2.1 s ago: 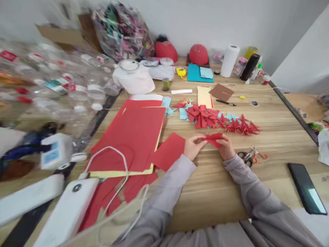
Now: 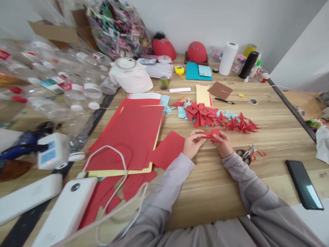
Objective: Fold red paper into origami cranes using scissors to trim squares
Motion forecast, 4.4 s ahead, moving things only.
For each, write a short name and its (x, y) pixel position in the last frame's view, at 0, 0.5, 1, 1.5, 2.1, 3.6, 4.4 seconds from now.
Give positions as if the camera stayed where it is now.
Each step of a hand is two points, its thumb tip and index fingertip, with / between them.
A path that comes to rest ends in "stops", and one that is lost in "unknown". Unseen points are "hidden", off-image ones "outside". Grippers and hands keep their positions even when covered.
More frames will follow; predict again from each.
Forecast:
folded red origami paper: (212, 134) (208, 128) (211, 133) (212, 139) (213, 136) (212, 138) (213, 140)
left hand: (207, 139)/(207, 137) (204, 136)/(202, 134) (207, 138)/(205, 135) (206, 140)/(207, 134) (209, 145)/(210, 136) (209, 141)/(208, 140) (209, 141)/(205, 146)
right hand: (214, 134)/(213, 131) (212, 136)/(214, 127) (210, 138)/(210, 138) (210, 139)/(210, 136) (212, 137)/(213, 133) (209, 142)/(210, 139) (206, 146)/(209, 143)

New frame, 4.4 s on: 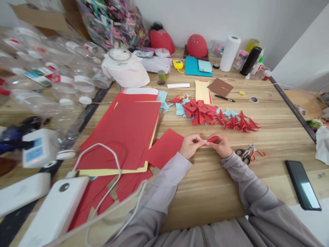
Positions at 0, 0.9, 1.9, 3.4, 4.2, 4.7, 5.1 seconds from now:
left hand: (209, 140)/(204, 145) (208, 141)/(204, 138) (209, 141)/(206, 136) (208, 140)/(205, 135) (205, 136)/(203, 131) (206, 139)/(205, 138) (207, 139)/(207, 138)
right hand: (205, 145)/(208, 142) (208, 140)/(209, 137) (207, 141)/(210, 137) (212, 134)/(208, 139) (208, 138)/(208, 139) (207, 140)/(209, 134) (207, 140)/(208, 138)

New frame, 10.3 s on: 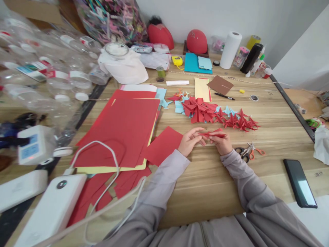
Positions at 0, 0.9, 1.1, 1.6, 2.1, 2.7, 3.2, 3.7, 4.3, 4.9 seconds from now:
left hand: (203, 137)/(205, 130) (204, 140)/(204, 138) (204, 140)/(205, 137) (203, 138)/(205, 134) (202, 137)/(205, 134) (198, 135)/(204, 130) (208, 140)/(207, 138) (208, 141)/(206, 143) (204, 137)/(202, 138) (204, 137)/(201, 139)
right hand: (209, 137)/(210, 135) (206, 141)/(207, 138) (207, 140)/(209, 139) (209, 138)/(212, 136) (209, 138)/(212, 136) (210, 137)/(213, 136) (208, 140)/(209, 140) (207, 142)/(207, 141) (208, 138)/(208, 134) (209, 138)/(206, 137)

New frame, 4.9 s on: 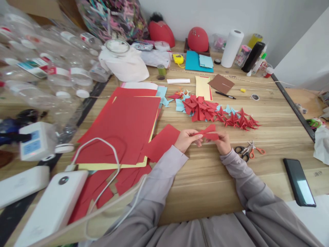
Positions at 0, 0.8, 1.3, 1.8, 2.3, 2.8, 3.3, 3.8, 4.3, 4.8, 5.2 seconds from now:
folded red origami paper: (209, 132) (209, 135) (209, 141) (208, 144) stops
right hand: (209, 137)/(207, 135) (207, 138)/(210, 126) (203, 142)/(206, 138) (207, 137)/(207, 136) (203, 145)/(206, 141) stops

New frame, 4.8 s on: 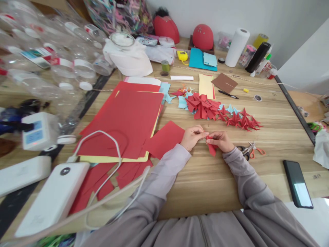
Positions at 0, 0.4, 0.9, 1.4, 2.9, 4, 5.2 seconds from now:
folded red origami paper: (211, 144) (211, 144) (211, 144) (211, 144) (212, 144) (211, 128) (213, 135)
left hand: (210, 133)/(204, 138) (208, 130)/(204, 138) (205, 127)/(204, 136) (208, 130)/(204, 138) (208, 129)/(206, 139) (205, 128)/(203, 127) (210, 140)/(201, 136)
right hand: (207, 143)/(207, 141) (206, 144)/(207, 141) (206, 143)/(207, 141) (206, 144)/(207, 141) (207, 142)/(208, 140) (217, 129)/(217, 117) (209, 139)/(210, 137)

